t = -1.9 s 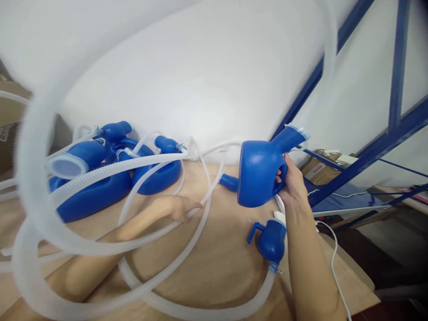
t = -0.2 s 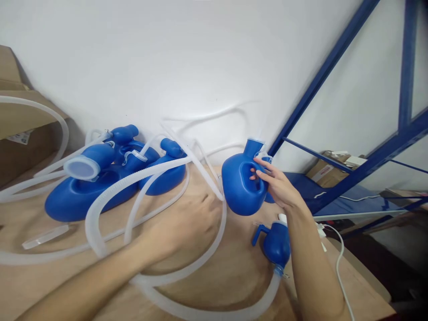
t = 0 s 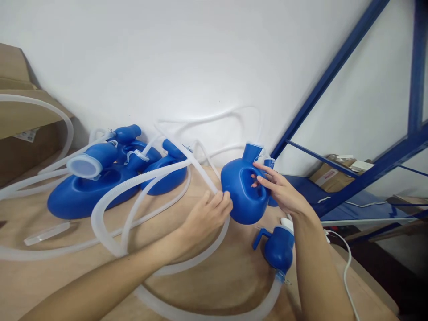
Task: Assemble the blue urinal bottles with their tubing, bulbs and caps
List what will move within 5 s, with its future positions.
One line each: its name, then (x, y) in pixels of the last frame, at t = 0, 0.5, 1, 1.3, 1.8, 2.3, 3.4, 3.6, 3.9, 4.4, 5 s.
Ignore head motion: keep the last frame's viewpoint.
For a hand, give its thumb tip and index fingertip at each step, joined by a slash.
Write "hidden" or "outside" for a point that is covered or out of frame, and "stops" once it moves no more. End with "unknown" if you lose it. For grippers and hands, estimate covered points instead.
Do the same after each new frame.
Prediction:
large blue urinal bottle: (245, 189) (230, 176) (210, 174) (188, 175) (191, 185) (206, 211) stops
translucent corrugated tube: (127, 185) (110, 160) (132, 167) (147, 172) (138, 174) (127, 187) (84, 185) stops
small blue receiver bulb with handle and cap: (235, 185) (235, 185) (235, 185) (235, 185) (235, 185) (236, 184) (247, 146) (252, 148) (255, 149) (262, 153) (277, 163)
left hand: (219, 205)/(226, 198) (182, 194)/(179, 192) unknown
right hand: (256, 174)/(252, 163) (241, 172)/(243, 160) (225, 167)/(227, 159) (206, 167)/(211, 158) (203, 167)/(205, 162) (235, 188)/(241, 178) (256, 144)/(234, 145) (265, 144)/(243, 142) (271, 147)/(242, 141) (277, 151)/(254, 142) (305, 155)/(275, 137)

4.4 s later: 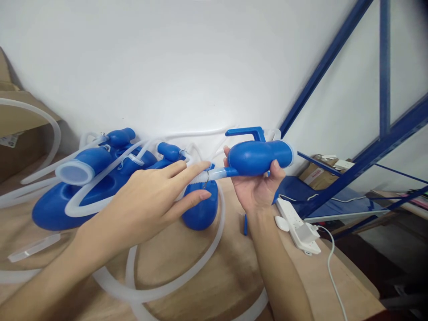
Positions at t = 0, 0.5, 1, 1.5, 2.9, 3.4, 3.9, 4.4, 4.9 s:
translucent corrugated tube: (83, 194) (83, 194) (96, 192) (84, 190) (101, 195) (94, 193) (100, 192) (90, 199) (94, 196)
small blue receiver bulb with handle and cap: (259, 158) (273, 166) (287, 185) (276, 185) (272, 203) (264, 191) (271, 196) (261, 189) (257, 189)
left hand: (204, 190)/(208, 167) (208, 192)/(203, 183) (203, 185)/(201, 194) (199, 190)/(190, 197) (211, 191)/(199, 210) (218, 195)/(203, 199) (205, 199)/(212, 205) (209, 191)/(210, 194) (214, 195)/(208, 191)
right hand: (272, 155)/(250, 146) (298, 160)/(269, 142) (299, 201)/(267, 169) (311, 166)/(282, 129) (314, 206)/(300, 195) (289, 171)/(274, 170) (301, 177)/(283, 173) (286, 172)/(271, 168) (278, 165)/(267, 168)

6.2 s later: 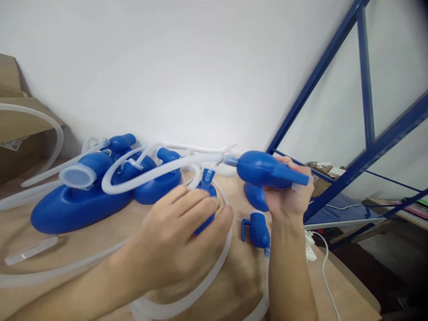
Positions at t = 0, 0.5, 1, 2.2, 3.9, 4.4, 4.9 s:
translucent corrugated tube: (108, 183) (39, 145) (38, 146) (53, 137) (66, 153) (90, 173) (60, 160)
small blue receiver bulb with handle and cap: (266, 170) (251, 174) (248, 175) (248, 180) (217, 169) (215, 165) (223, 162)
left hand: (219, 215)/(228, 209) (206, 177)/(204, 178) (196, 173)/(201, 185) (208, 173)/(207, 187) (186, 162)/(185, 167) (194, 172)/(188, 175) (190, 165)/(187, 167)
right hand: (291, 162)/(282, 164) (274, 162)/(263, 165) (273, 164)/(260, 165) (279, 179)/(266, 171) (240, 165)/(232, 156) (230, 163)/(224, 167) (235, 165)/(240, 151)

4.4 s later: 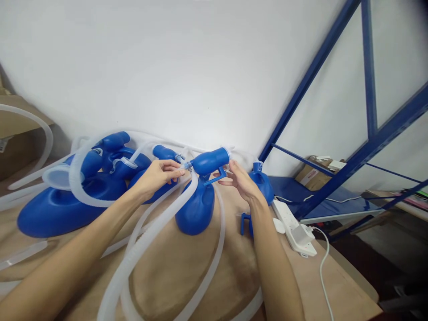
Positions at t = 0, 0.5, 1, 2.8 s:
translucent corrugated tube: (75, 174) (34, 161) (8, 175) (78, 151)
small blue receiver bulb with handle and cap: (211, 161) (218, 158) (222, 161) (212, 178)
left hand: (189, 169)/(184, 172) (184, 162)/(181, 164) (181, 164)/(181, 165) (169, 167)/(173, 163)
right hand: (227, 159)/(221, 163) (231, 160)/(237, 146) (235, 167)/(242, 150) (220, 191)/(221, 178)

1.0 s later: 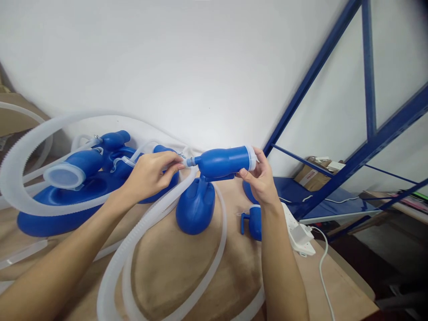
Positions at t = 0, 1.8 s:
translucent corrugated tube: (12, 174) (80, 150)
small blue receiver bulb with handle and cap: (224, 161) (213, 178)
left hand: (183, 164)/(183, 165) (171, 166)/(174, 162)
right hand: (238, 168)/(244, 150) (221, 191)/(222, 178)

